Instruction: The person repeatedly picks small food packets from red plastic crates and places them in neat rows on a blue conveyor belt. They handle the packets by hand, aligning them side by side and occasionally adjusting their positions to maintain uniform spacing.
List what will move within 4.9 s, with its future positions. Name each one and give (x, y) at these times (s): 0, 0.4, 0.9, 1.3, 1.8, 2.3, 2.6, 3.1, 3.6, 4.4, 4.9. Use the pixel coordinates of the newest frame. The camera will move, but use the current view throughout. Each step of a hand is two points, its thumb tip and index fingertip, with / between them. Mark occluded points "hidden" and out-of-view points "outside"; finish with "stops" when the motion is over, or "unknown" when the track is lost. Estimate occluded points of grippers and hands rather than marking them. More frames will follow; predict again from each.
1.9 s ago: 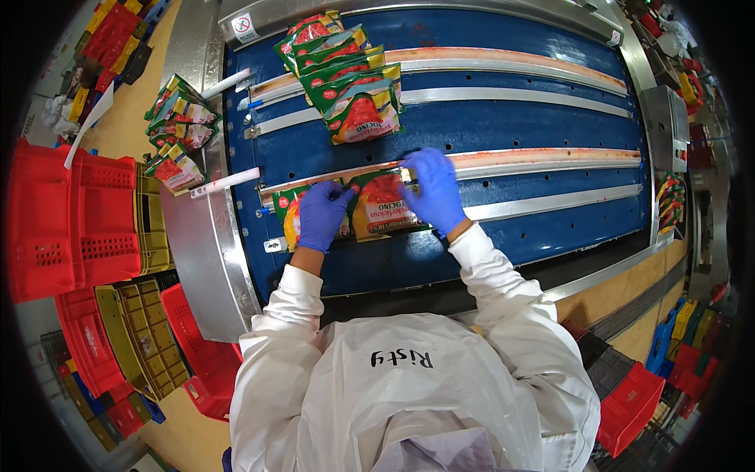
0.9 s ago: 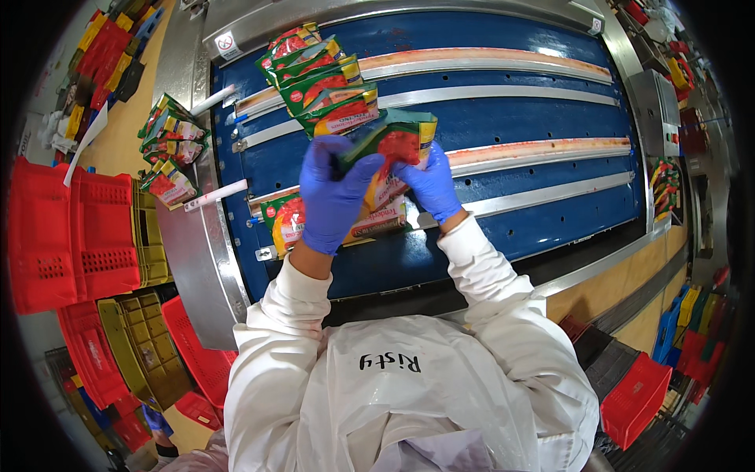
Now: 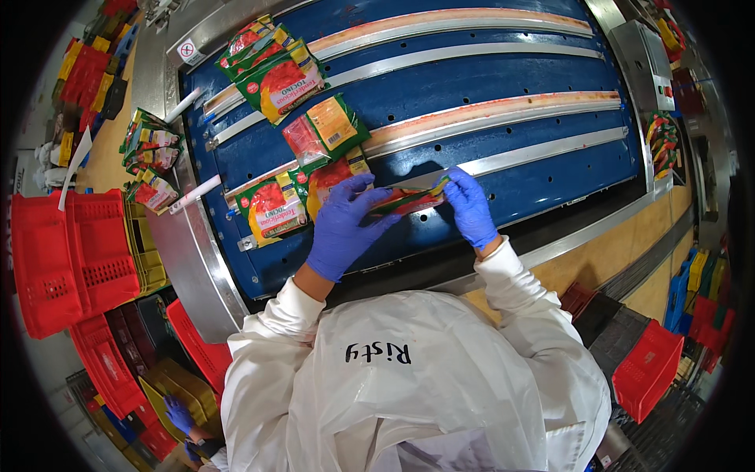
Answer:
green and red tocino packet: (409, 197) (420, 187) (401, 167) (397, 166) (407, 161) stops
green and red tocino packet: (326, 132) (326, 132) (326, 132) (324, 130) (469, 116) (472, 166) (470, 148) (468, 148) (470, 157) stops
green and red tocino packet: (283, 86) (283, 86) (283, 86) (283, 86) (283, 86) (283, 86) (283, 86) (280, 85) (472, 79) (527, 131) (530, 133)
left hand: (397, 224)/(387, 200) (395, 186)/(383, 179) (373, 151)/(367, 142) (313, 169)/(309, 159) (431, 106)/(444, 99) (437, 150)/(431, 144) (437, 129)/(431, 124) (255, 90)/(241, 94) (442, 103)/(439, 96) (498, 115)/(490, 108) (284, 79)/(261, 79)
right hand: (443, 187)/(439, 178) (459, 165)/(456, 156) (412, 174)/(413, 132) (404, 190)/(402, 140) (484, 126)/(485, 97) (503, 147)/(504, 145) (478, 156)/(488, 118) (468, 169)/(473, 120) (500, 132)/(503, 109) (534, 125)/(548, 102) (520, 153)/(526, 110)

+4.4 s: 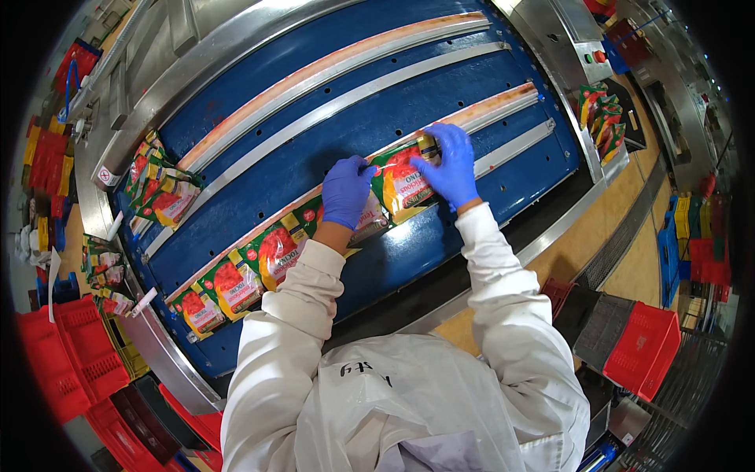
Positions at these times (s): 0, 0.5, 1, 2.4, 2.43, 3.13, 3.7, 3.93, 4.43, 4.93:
green and red tocino packet: (172, 201) (176, 190) (178, 171) (247, 130) stops
green and red tocino packet: hidden hidden (147, 201) (147, 201) (149, 198) (200, 178) (204, 172) stops
green and red tocino packet: hidden hidden hidden (109, 206) (109, 206) (109, 206) (135, 194) (114, 202) (234, 143) (311, 91)
left hand: (375, 169)/(366, 163) (170, 201)/(153, 206) (175, 190)/(173, 184) (156, 212)/(149, 213) (155, 213)/(149, 214) (187, 179)/(186, 183) (149, 184)/(148, 187) (135, 186)/(136, 184) (229, 127)/(232, 130) (292, 82)/(283, 84)
right hand: (417, 168)/(428, 135) (409, 203)/(405, 153) (280, 184)/(278, 141) (198, 170)/(194, 149) (187, 179)/(183, 161) (220, 139)/(227, 128) (223, 192)/(197, 161) (211, 187)/(197, 151) (309, 89)/(307, 91) (342, 63)/(352, 52)

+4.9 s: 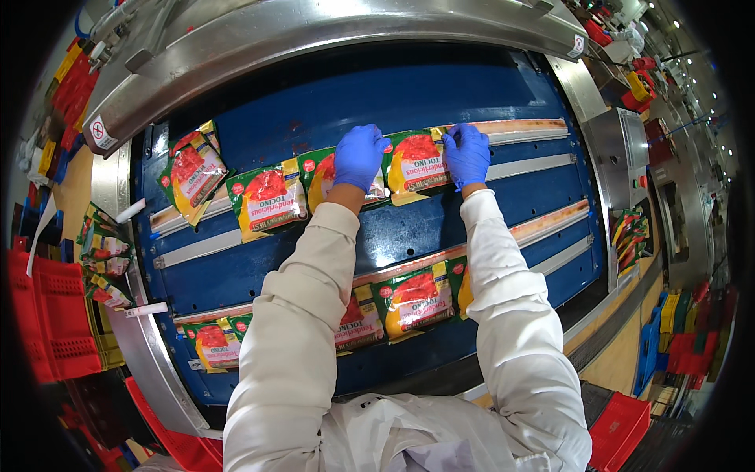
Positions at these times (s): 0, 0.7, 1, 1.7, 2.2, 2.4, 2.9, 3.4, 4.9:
green and red tocino packet: (193, 177) (199, 175) (174, 184) (185, 267) (184, 228) (189, 227) (181, 231) (167, 239) (167, 239)
green and red tocino packet: (191, 143) (191, 143) (191, 143) (191, 143) (191, 143) (191, 143) (209, 153) (160, 207) (213, 220)
left hand: (388, 139)/(376, 136) (174, 178)/(173, 179) (165, 169)/(164, 165) (156, 260)/(159, 259) (171, 216)/(158, 205) (217, 235)/(191, 200) (214, 231)/(190, 200) (162, 213)/(147, 192) (109, 260)/(82, 263)
right hand: (441, 137)/(452, 129) (408, 187)/(407, 132) (280, 178)/(291, 138) (209, 255)/(212, 248) (200, 195)/(204, 189) (203, 192)/(208, 187) (224, 128)/(241, 119) (189, 146)/(190, 137) (234, 239)/(219, 188)

